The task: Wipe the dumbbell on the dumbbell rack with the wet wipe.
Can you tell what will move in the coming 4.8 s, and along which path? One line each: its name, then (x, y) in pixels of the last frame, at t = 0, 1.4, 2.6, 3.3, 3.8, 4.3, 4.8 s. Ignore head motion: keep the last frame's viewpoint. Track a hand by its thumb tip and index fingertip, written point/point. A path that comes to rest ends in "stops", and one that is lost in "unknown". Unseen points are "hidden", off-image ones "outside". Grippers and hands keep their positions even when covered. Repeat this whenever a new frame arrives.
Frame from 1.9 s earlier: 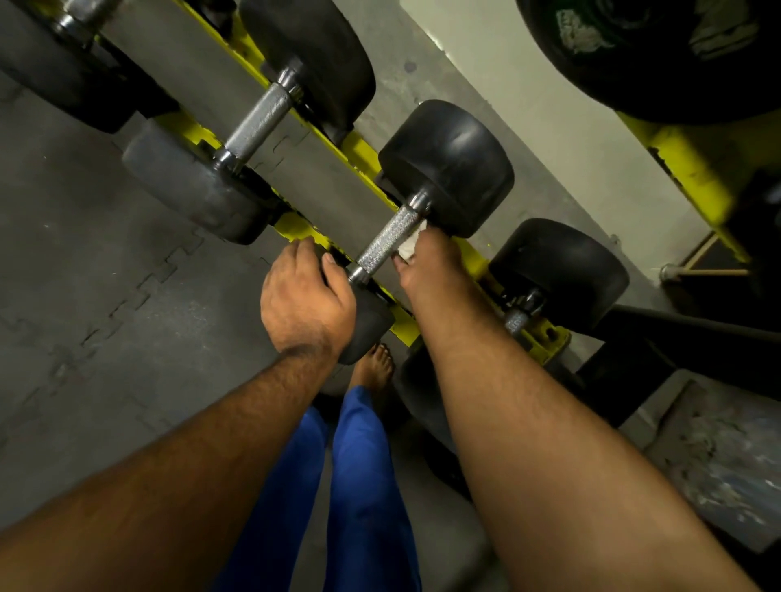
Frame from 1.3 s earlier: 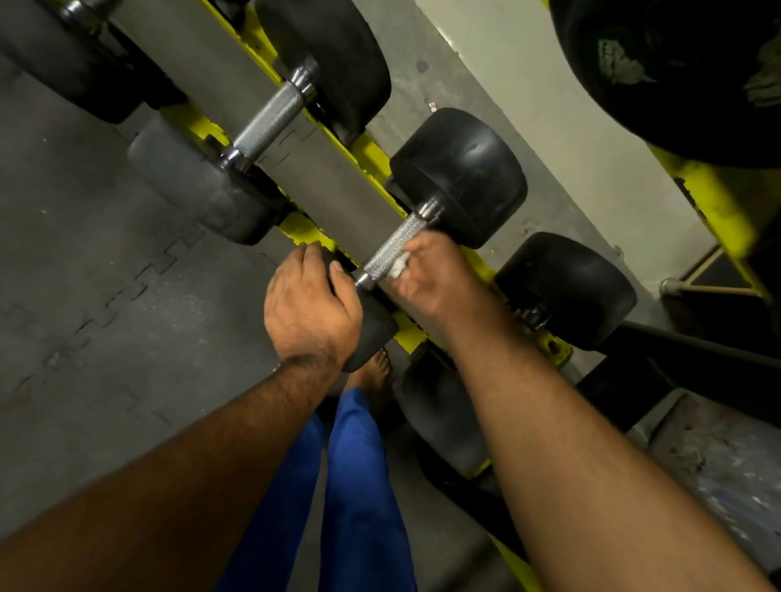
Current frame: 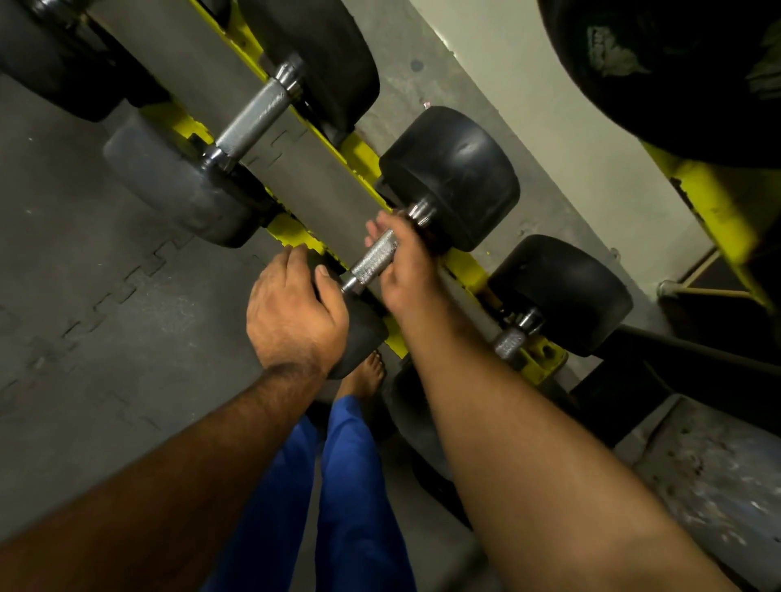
left hand: (320, 268)/(303, 252) (320, 269)/(305, 253) (341, 284)/(314, 259) (436, 409)/(427, 388) (461, 391)/(430, 370) stops
right hand: (375, 221)/(377, 217) (383, 211)/(385, 218) (371, 290)/(362, 289) (455, 338)/(458, 330) (489, 387)/(475, 381) (514, 375)/(495, 349) (503, 385)/(491, 349)

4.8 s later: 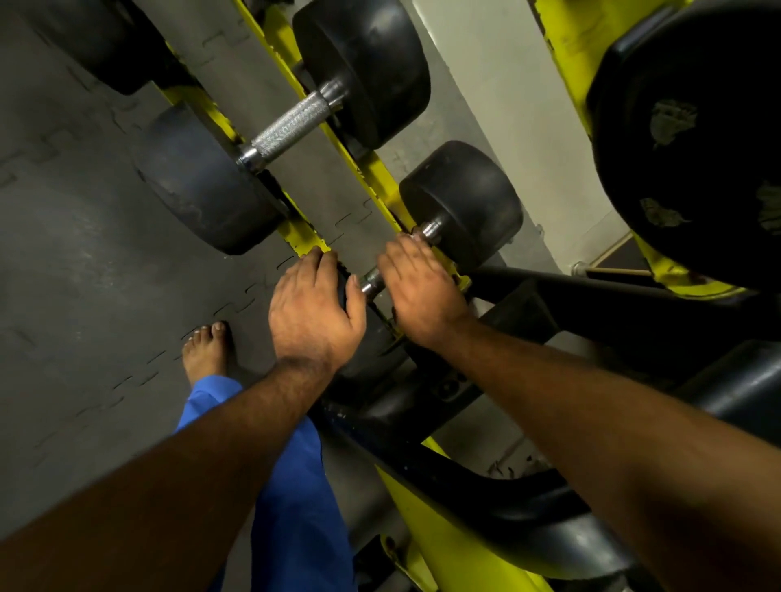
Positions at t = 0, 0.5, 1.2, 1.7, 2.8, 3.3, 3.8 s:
right hand: (399, 286)/(395, 257) (399, 292)/(393, 269) (419, 298)/(398, 246) (402, 299)/(383, 259) (412, 271)/(396, 258) (442, 269)/(441, 259) (426, 240)/(413, 236)

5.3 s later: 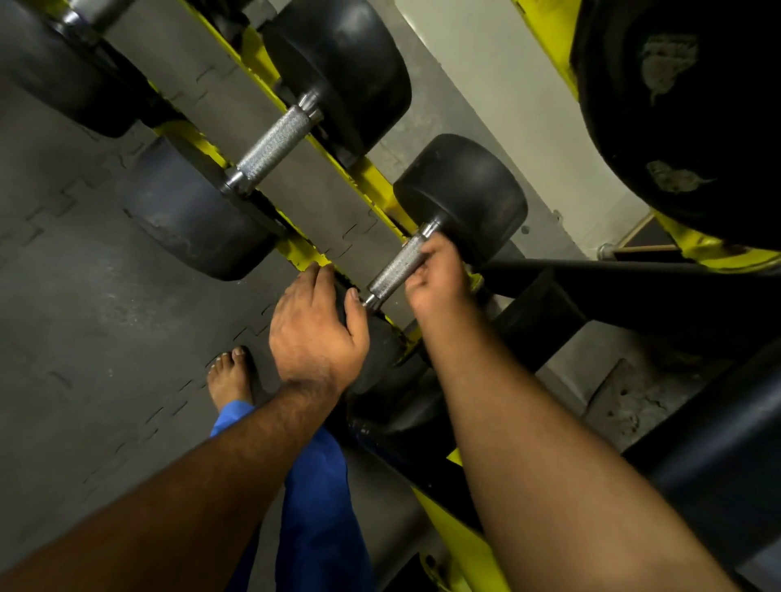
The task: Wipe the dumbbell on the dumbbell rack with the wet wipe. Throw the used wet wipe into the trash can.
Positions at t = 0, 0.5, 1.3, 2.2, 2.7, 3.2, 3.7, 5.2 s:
white wet wipe: hidden (380, 268) hidden (392, 305) outside hidden hidden hidden
right hand: (416, 247)/(415, 236) (385, 244)/(382, 250) (378, 250)/(383, 250) (384, 319)/(379, 302) outside unknown

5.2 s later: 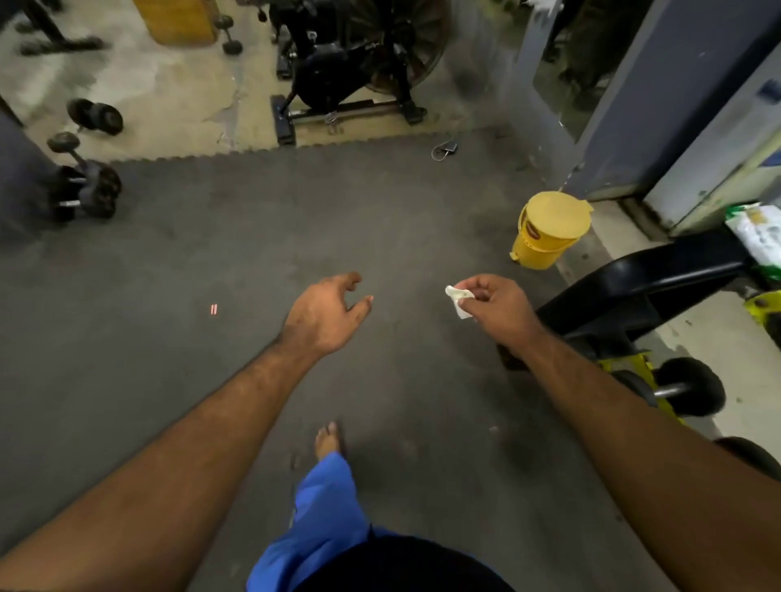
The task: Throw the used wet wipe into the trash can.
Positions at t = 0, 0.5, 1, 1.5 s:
white wet wipe: (460, 300) (463, 157) (527, 106) (567, 93)
left hand: (367, 299)/(356, 279) (411, 124)/(410, 116) (502, 75)/(503, 74) (550, 68)/(553, 71)
right hand: (457, 299)/(456, 294) (459, 150)/(460, 156) (525, 103)/(526, 103) (567, 90)/(570, 94)

